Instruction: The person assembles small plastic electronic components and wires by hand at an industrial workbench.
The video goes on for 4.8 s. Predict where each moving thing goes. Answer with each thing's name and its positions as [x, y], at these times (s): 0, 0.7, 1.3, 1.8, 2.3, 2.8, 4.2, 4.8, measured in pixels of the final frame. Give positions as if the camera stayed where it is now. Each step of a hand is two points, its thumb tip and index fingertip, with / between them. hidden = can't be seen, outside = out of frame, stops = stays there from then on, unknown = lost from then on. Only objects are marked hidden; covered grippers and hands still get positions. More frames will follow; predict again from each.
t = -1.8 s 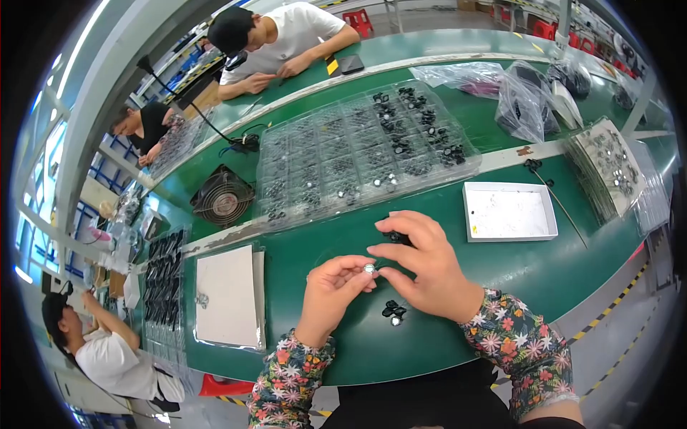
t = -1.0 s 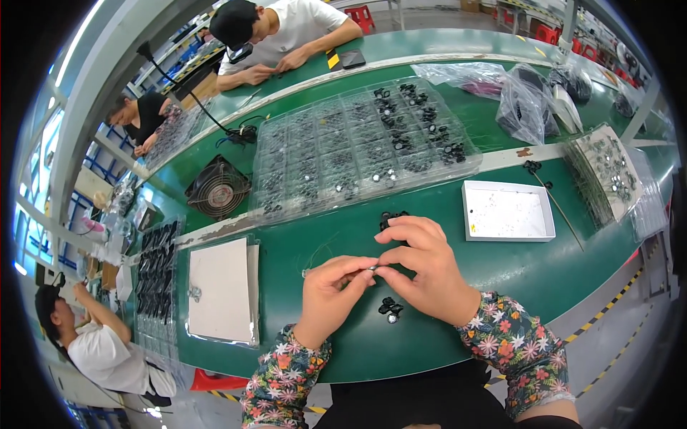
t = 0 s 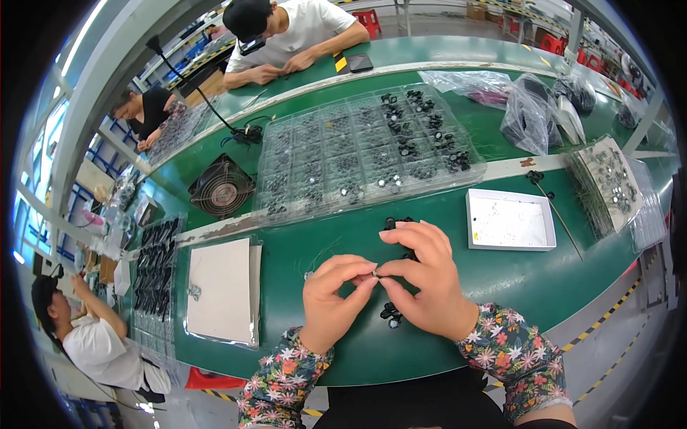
small silver speaker disc with thin wires: [375, 273] hidden hidden [385, 275] [357, 259] [370, 264] [442, 209] [407, 248]
left hand: [380, 282]/[377, 265] [382, 283]/[384, 273] [387, 284]/[390, 275] [384, 282]/[387, 269] [351, 261]/[361, 250] [361, 262]/[375, 262] [400, 270]/[403, 257] [388, 273]/[394, 255]
right hand: [393, 280]/[392, 274] [395, 278]/[399, 276] [396, 280]/[402, 281] [396, 275]/[397, 275] [495, 208]/[499, 206] [437, 256]/[434, 247] [448, 219]/[451, 206] [417, 254]/[419, 242]

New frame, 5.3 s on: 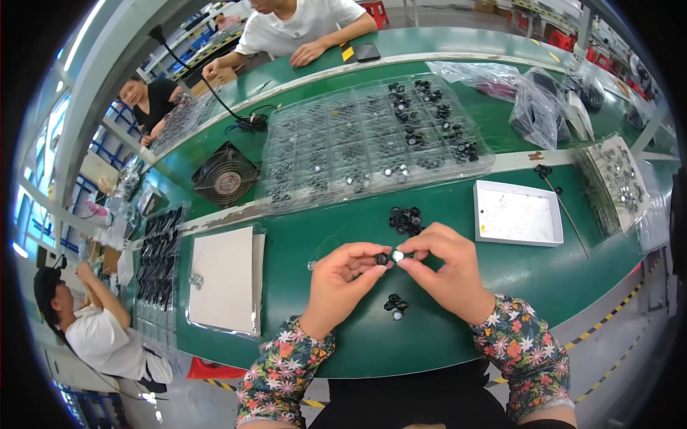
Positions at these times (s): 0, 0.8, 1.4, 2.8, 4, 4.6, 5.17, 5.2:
small silver speaker disc with thin wires: [397, 256] [399, 260] [393, 268] [392, 270] [392, 271] [391, 274] stops
small round black plastic housing: [382, 258] [380, 258] [385, 266] [388, 268] [389, 268] [389, 272] stops
left hand: [387, 271]/[386, 248] [379, 267]/[391, 245] [383, 280]/[388, 253] [388, 284]/[393, 257] [387, 282]/[391, 260] [386, 282]/[393, 266] stops
right hand: [407, 263]/[409, 249] [409, 266]/[411, 253] [406, 274]/[408, 260] [405, 279]/[408, 263] [405, 278]/[411, 268] [402, 281]/[407, 270] [397, 285]/[412, 273] [397, 286]/[411, 275]

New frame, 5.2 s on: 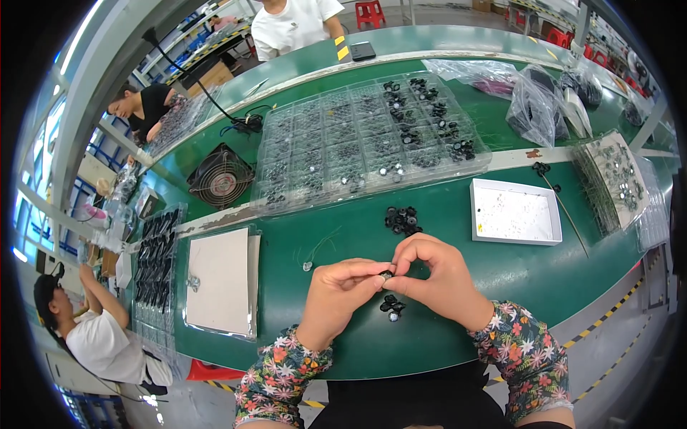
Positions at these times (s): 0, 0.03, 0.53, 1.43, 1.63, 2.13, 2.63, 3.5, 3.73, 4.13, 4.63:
small silver speaker disc with thin wires: [386, 276] [386, 276] [386, 271] [386, 269] [386, 262] hidden hidden hidden hidden hidden [381, 258]
small round black plastic housing: [385, 275] [385, 275] [386, 271] [386, 268] [386, 263] hidden hidden hidden hidden [394, 267] [381, 259]
left hand: [382, 282]/[391, 266] [383, 282]/[391, 266] [385, 282]/[392, 262] [385, 276]/[389, 256] [385, 270]/[389, 253] [407, 265]/[413, 255] [408, 264]/[412, 260] [405, 264]/[408, 258] [405, 267]/[408, 261] [396, 273]/[402, 257] [385, 269]/[387, 244]
right hand: [392, 284]/[406, 272] [392, 285]/[406, 274] [397, 277]/[399, 269] [399, 271]/[401, 264] [402, 266]/[404, 260] [418, 263]/[422, 257] [420, 264]/[424, 261] [419, 263]/[421, 260] [416, 265]/[420, 262] [407, 267]/[413, 264] [400, 267]/[395, 258]

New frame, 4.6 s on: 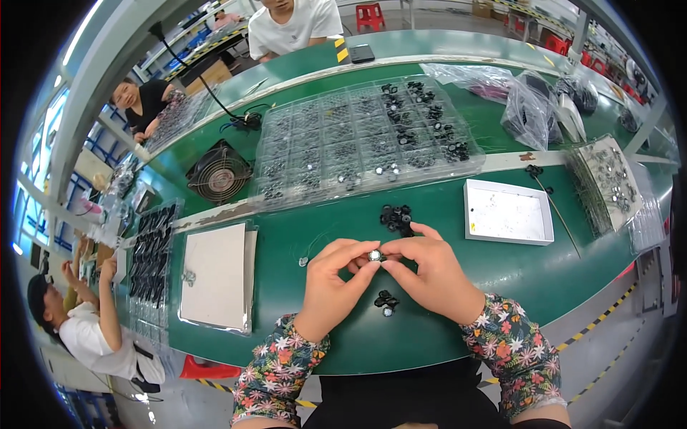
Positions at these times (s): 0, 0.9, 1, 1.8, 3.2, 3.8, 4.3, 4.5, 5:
left hand: [378, 266]/[381, 242] [368, 266]/[371, 252] [368, 266]/[371, 252] [356, 257]/[356, 244] [381, 284]/[385, 276] [378, 292]/[386, 287] [395, 314]/[394, 291] [407, 318]/[404, 293] [405, 308]/[404, 297]
right hand: [393, 264]/[389, 255] [394, 268]/[391, 261] [394, 268]/[391, 261] [399, 263]/[394, 258] [431, 263]/[432, 250] [404, 316]/[405, 289] [414, 313]/[411, 296] [417, 303]/[416, 292] [416, 304]/[419, 301]

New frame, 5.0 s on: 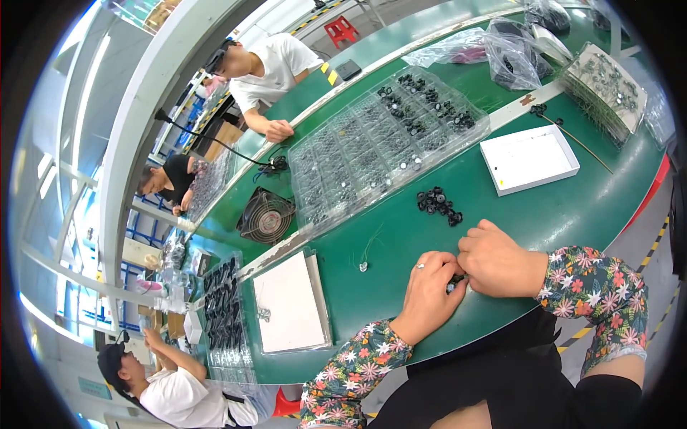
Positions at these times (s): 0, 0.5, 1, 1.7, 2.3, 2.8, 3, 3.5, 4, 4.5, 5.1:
bunch of wired black speaker assemblies: [455, 281] hidden hidden [447, 275] [444, 280] hidden hidden hidden hidden [434, 228] hidden
left hand: [468, 283]/[464, 272] [467, 282]/[465, 274] [447, 277]/[444, 261] [461, 275]/[459, 269] [462, 280]/[459, 271] [464, 281]/[465, 274] [464, 284]/[464, 277] [465, 286]/[464, 278] [464, 288]/[462, 277] [449, 290]/[438, 254] [450, 289]/[449, 271]
right hand: [477, 276]/[479, 272] [473, 282]/[476, 275] [438, 273]/[446, 271] [475, 277]/[475, 267] [469, 278]/[472, 271] [475, 280]/[479, 273] [482, 281]/[483, 278] [483, 283]/[491, 276] [476, 282]/[479, 278] [462, 214]/[469, 209] [430, 118]/[439, 115]

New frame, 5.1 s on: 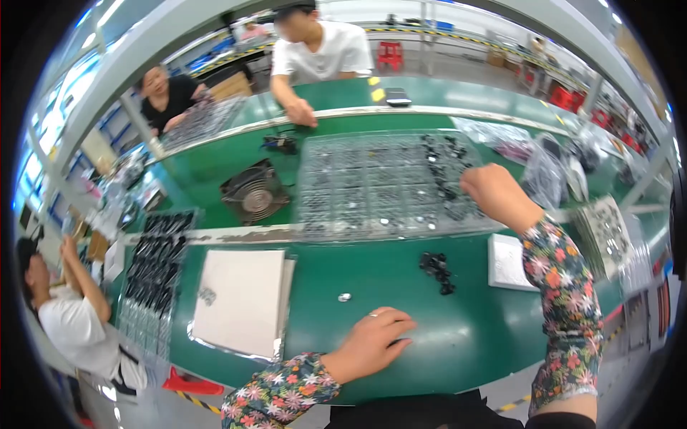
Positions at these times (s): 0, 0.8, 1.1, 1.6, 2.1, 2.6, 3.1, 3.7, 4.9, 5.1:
left hand: [412, 344]/[418, 327] [408, 344]/[415, 328] [406, 342]/[412, 327] [411, 344]/[416, 330] [360, 297]/[360, 292] [257, 291]/[262, 283] [192, 296]/[210, 281] [196, 290]/[202, 283] [192, 290]/[193, 290] [193, 295]/[201, 288]
right hand: [465, 187]/[472, 188] [467, 203]/[473, 204] [475, 204]/[476, 206] [498, 206]/[494, 200] [432, 287]/[428, 275] [414, 318]/[410, 310] [412, 321]/[407, 313] stops

